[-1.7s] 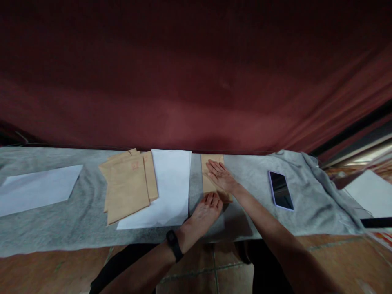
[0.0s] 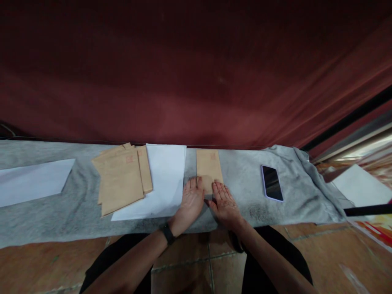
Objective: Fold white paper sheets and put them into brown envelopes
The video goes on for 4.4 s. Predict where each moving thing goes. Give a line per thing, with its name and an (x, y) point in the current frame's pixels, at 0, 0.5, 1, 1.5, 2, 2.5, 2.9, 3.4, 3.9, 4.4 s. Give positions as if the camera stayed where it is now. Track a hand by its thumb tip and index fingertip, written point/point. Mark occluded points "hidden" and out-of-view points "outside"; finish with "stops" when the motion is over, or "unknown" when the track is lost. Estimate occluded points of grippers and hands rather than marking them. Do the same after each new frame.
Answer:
left hand: (200, 192)/(201, 180) (210, 184)/(204, 170) (214, 190)/(210, 179) (215, 188)/(214, 185) (207, 194)/(202, 188) (216, 183)/(218, 176) (222, 163)/(221, 154) (220, 187)/(221, 176) (228, 218)/(226, 197) (228, 221)/(225, 203)
right hand: (209, 202)/(213, 185) (215, 189)/(214, 178) (219, 186)/(215, 191) (215, 190)/(212, 193) (220, 186)/(213, 181) (208, 204)/(205, 192) (209, 207)/(202, 194) (223, 187)/(219, 187) (225, 181)/(223, 178) (210, 185)/(205, 176)

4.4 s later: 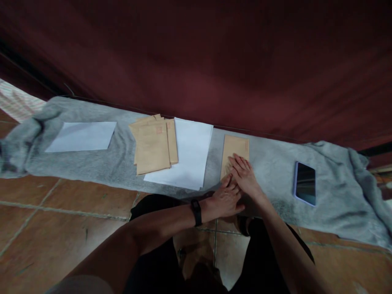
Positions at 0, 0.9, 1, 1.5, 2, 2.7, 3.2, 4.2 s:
brown envelope: (235, 160) (235, 160) (235, 157) (235, 156) (260, 147) (269, 166) (273, 167) (273, 167)
white paper sheet: (186, 154) (186, 154) (186, 154) (186, 154) (186, 154) (186, 154) (185, 156) (223, 168)
left hand: (245, 208)/(245, 190) (244, 212)/(247, 189) (244, 212)/(248, 190) (242, 211)/(246, 190) (245, 201)/(251, 183) (239, 194)/(243, 178) (205, 167)/(198, 157) (236, 177)/(234, 176)
right hand: (232, 169)/(228, 159) (246, 169)/(243, 168) (246, 171)/(243, 168) (246, 177)/(242, 170) (270, 169)/(268, 163) (285, 186)/(281, 182) (249, 174)/(249, 165) (241, 168)/(238, 166)

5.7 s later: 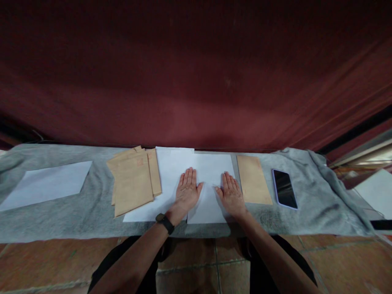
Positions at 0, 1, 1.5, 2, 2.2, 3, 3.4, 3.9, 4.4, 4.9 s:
left hand: (200, 184)/(194, 172) (204, 184)/(199, 172) (214, 198)/(214, 183) (212, 194)/(209, 180) (212, 194)/(209, 179) (210, 191)/(205, 177) (211, 205)/(214, 189) (209, 185)/(207, 173) (206, 173)/(204, 163) (205, 178)/(204, 167)
right hand: (217, 189)/(223, 175) (219, 187)/(225, 174) (220, 193)/(224, 179) (224, 188)/(230, 174) (226, 185)/(232, 172) (223, 186)/(228, 174) (214, 202)/(213, 186) (224, 185)/(227, 173) (211, 165)/(212, 157) (222, 169)/(227, 161)

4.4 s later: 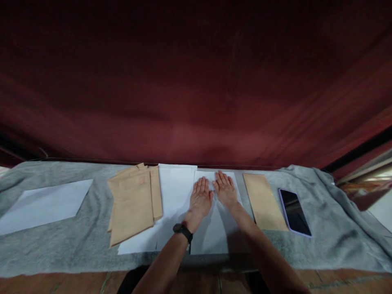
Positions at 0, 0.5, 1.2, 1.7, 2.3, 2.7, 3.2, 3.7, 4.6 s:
white paper sheet: (217, 210) (217, 210) (217, 210) (217, 210) (218, 210) (223, 215) (225, 203) stops
left hand: (210, 193)/(207, 181) (209, 198)/(208, 186) (214, 263)/(222, 237) (202, 251)/(221, 237) (210, 252)/(222, 238) (218, 232)/(219, 229) (203, 206)/(200, 188) (211, 207)/(214, 193) (212, 205)/(206, 191)
right hand: (215, 184)/(216, 175) (227, 189)/(232, 179) (246, 249)/(243, 229) (253, 255)/(242, 232) (254, 248)/(240, 231) (256, 223)/(253, 223) (249, 206)/(248, 198) (229, 203)/(227, 192) (230, 203)/(238, 191)

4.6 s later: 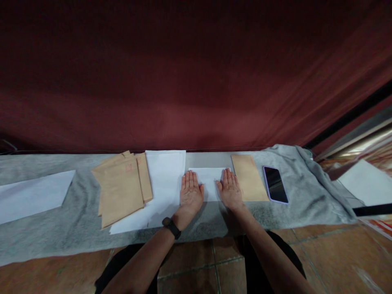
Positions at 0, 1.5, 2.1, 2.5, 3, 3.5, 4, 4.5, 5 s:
left hand: (201, 185)/(194, 173) (217, 205)/(216, 189) (214, 206)/(215, 191) (210, 199)/(210, 185) unknown
right hand: (218, 182)/(225, 171) (219, 183)/(225, 172) (216, 178)/(220, 168) (217, 186)/(221, 174) (220, 200)/(224, 185) (231, 181)/(226, 174) (220, 170)/(219, 166) (231, 184)/(228, 188) (234, 186)/(231, 185)

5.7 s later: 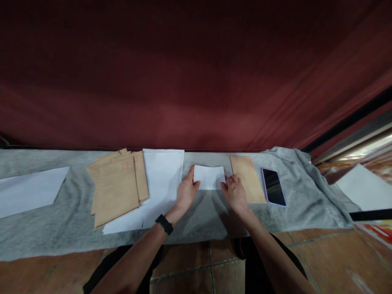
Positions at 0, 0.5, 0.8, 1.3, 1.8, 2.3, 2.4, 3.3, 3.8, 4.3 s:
left hand: (197, 182)/(193, 167) (200, 183)/(203, 172) (206, 188)/(208, 175) (201, 183)/(196, 171) (210, 189)/(211, 175) (205, 182)/(204, 170) (204, 181)/(201, 170) (215, 201)/(216, 186) (211, 196)/(210, 184) (201, 190)/(207, 184)
right hand: (223, 183)/(223, 184) (215, 183)/(214, 173) (206, 184)/(207, 173) (212, 183)/(219, 171) (213, 183)/(215, 172) (211, 181)/(214, 170) (212, 181)/(217, 170) (211, 190)/(212, 176) (217, 191)/(220, 177) (225, 179)/(224, 173)

